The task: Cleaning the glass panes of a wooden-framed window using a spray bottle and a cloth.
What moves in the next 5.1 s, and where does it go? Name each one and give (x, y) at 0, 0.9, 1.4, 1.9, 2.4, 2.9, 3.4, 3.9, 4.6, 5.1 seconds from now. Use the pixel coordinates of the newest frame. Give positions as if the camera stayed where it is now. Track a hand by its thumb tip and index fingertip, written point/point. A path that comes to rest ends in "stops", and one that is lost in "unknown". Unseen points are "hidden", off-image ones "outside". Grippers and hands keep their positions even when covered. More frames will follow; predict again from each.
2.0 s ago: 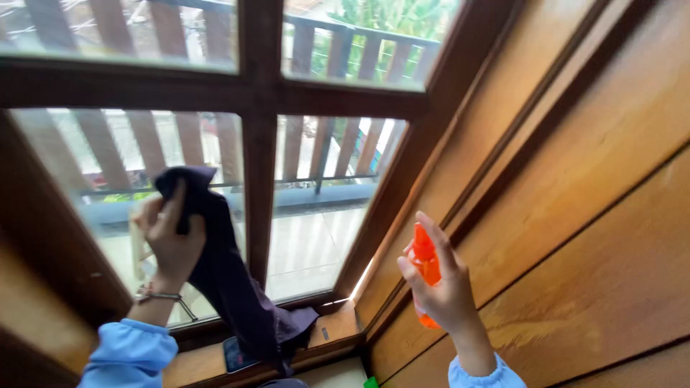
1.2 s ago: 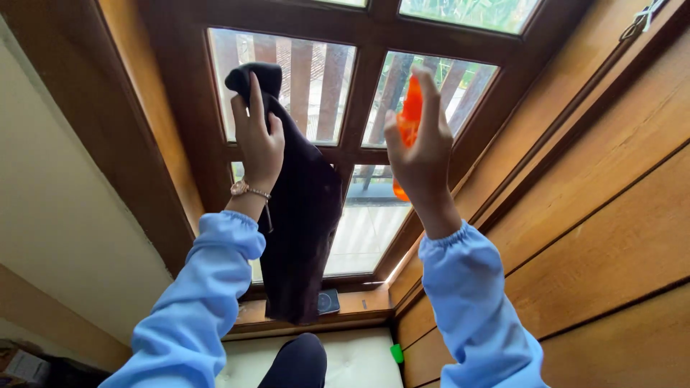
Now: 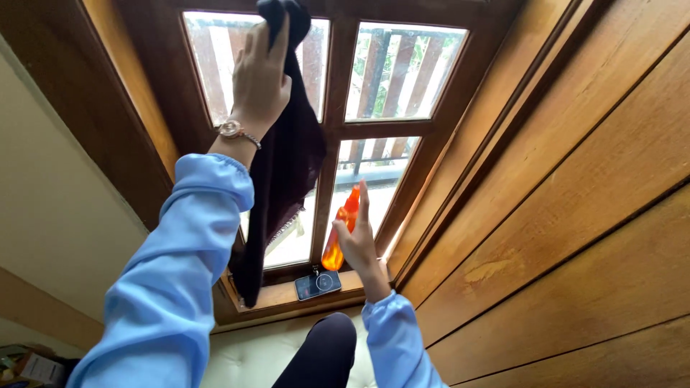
dark cloth: (286, 156) (299, 157) (306, 166) (288, 158) (318, 161) (282, 167) (304, 162) (281, 166) (307, 172) (271, 173)
orange spray bottle: (343, 226) (382, 42) (376, 33) (384, 43) (386, 43) (389, 50) (385, 51) (391, 48) (389, 43) (390, 49)
left hand: (281, 67)/(284, 12) (287, 83)/(275, 47) (303, 78)/(300, 43) (258, 77)/(234, 34) (322, 83)/(315, 36) (266, 86)/(246, 45) (309, 81)/(303, 37) (256, 89)/(229, 46) (311, 102)/(304, 62) (238, 94)/(220, 56)
right hand: (338, 216)/(366, 177) (362, 27)/outside (359, 18)/outside (374, 26)/(391, 11) (370, 23)/(390, 6) (380, 27)/outside (371, 25)/outside (376, 26)/(394, 11) (372, 22)/(392, 9) (377, 27)/(393, 15)

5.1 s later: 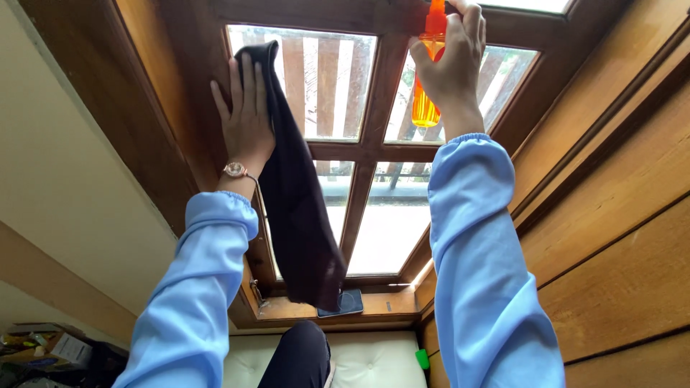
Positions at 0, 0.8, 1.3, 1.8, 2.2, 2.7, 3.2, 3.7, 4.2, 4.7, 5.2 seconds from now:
dark cloth: (296, 183) (334, 170) (306, 180) (324, 200) (344, 174) (301, 190) (308, 182) (280, 178) (305, 192) (309, 166) (281, 197)
left hand: (271, 103)/(256, 66) (344, 94)/(339, 51) (290, 102)/(280, 66) (326, 140)/(328, 101) (348, 86)/(345, 44) (289, 113)/(271, 80) (315, 113)/(303, 76) (246, 93)/(249, 48) (315, 131)/(305, 95) (301, 81)/(291, 42) (275, 121)/(264, 90)
right hand: (417, 41)/(436, 29) (410, 35)/(434, 21) (418, 38)/(441, 28) (413, 34)/(441, 17) (414, 39)/(439, 22) (415, 40)/(444, 11) (418, 39)/(433, 21) (416, 40)/(433, 23) (413, 39)/(428, 20) (417, 40)/(433, 24) (422, 39)/(436, 26)

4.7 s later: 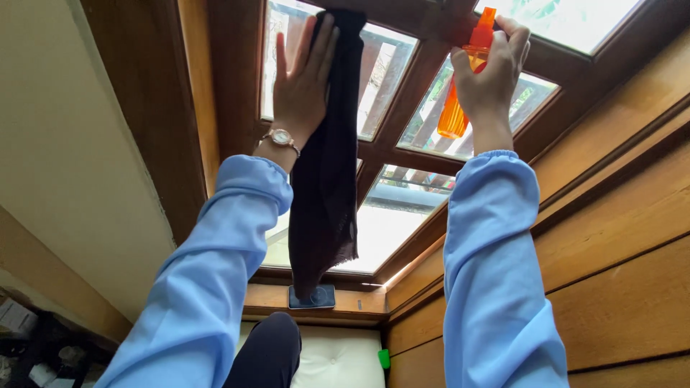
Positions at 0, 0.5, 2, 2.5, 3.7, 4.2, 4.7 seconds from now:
dark cloth: (326, 160) (289, 186) (329, 187) (390, 188) (428, 191) (412, 184) (422, 188)
orange spray bottle: (467, 75) (470, 77) (496, 157) (507, 154) (525, 146) (523, 156) (520, 152)
left hand: (333, 71)/(334, 28) (297, 107)/(292, 72) (348, 118)/(364, 93) (431, 119)/(451, 94) (460, 152)/(479, 110) (451, 113)/(472, 80) (463, 130)/(484, 100)
right hand: (460, 53)/(478, 40) (464, 53)/(480, 43) (490, 134)/(526, 93) (506, 130)/(538, 94) (513, 128)/(550, 103) (508, 142)/(545, 106) (505, 140)/(542, 108)

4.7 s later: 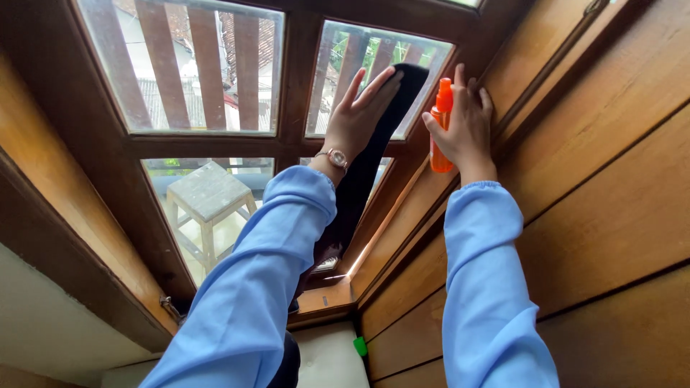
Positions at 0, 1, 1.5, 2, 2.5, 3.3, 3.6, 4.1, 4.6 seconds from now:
dark cloth: (359, 178) (356, 190) (325, 180) (345, 181) (336, 195) (338, 180) (336, 180) (344, 179) (332, 184)
left hand: (385, 113)/(397, 80) (384, 116)/(397, 82) (335, 110)/(348, 69) (369, 111)/(379, 74) (357, 128)/(372, 96) (358, 105)/(371, 62) (359, 109)/(373, 64) (359, 111)/(375, 65) (353, 112)/(371, 65)

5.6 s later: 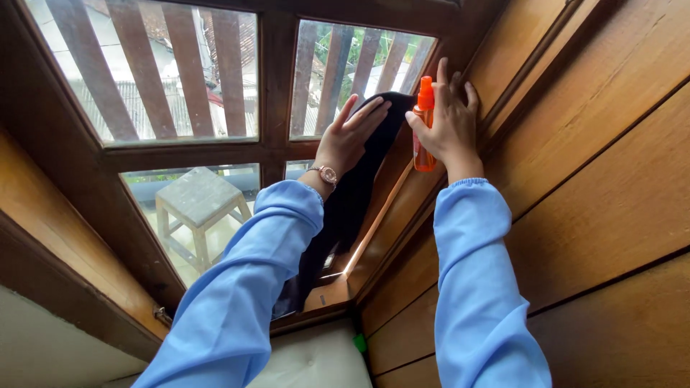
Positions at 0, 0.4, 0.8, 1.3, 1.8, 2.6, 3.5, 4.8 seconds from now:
dark cloth: (350, 199) (325, 199) (305, 178) (329, 177) (365, 177) (325, 201) (330, 168) (347, 180)
left hand: (363, 134)/(387, 105) (339, 137)/(362, 103) (323, 111)/(339, 63) (352, 93)/(373, 49) (395, 96)/(414, 60) (342, 130)/(362, 105) (361, 73)/(380, 35) (372, 120)/(394, 94)

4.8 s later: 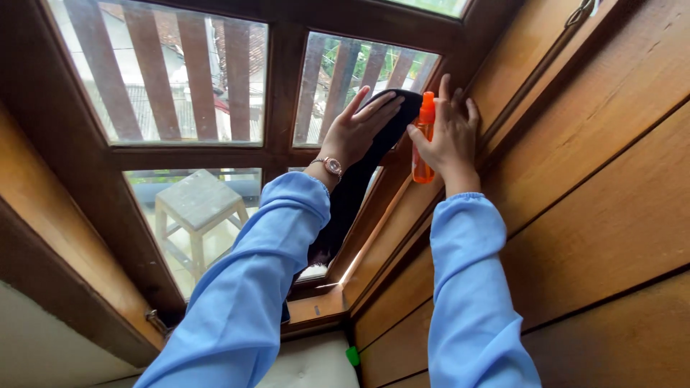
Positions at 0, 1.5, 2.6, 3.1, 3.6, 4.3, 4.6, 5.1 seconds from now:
dark cloth: (351, 185) (293, 222) (314, 219) (324, 199) (301, 221) (310, 232) (295, 236) (288, 226)
orange spray bottle: (424, 138) (420, 138) (419, 139) (420, 139) (429, 153) (428, 258) (409, 316) (417, 343)
left hand: (379, 128)/(402, 104) (312, 155)/(330, 124) (340, 145)/(357, 117) (353, 128)/(366, 97) (323, 156)/(332, 125) (326, 158)/(344, 131) (313, 164)/(329, 140) (291, 148)/(298, 120)
right hand: (411, 126)/(435, 94) (409, 125)/(433, 88) (407, 126)/(432, 88) (407, 127)/(434, 83) (419, 138)/(439, 123) (422, 248)/(451, 212) (403, 308)/(430, 268) (412, 336)/(437, 294)

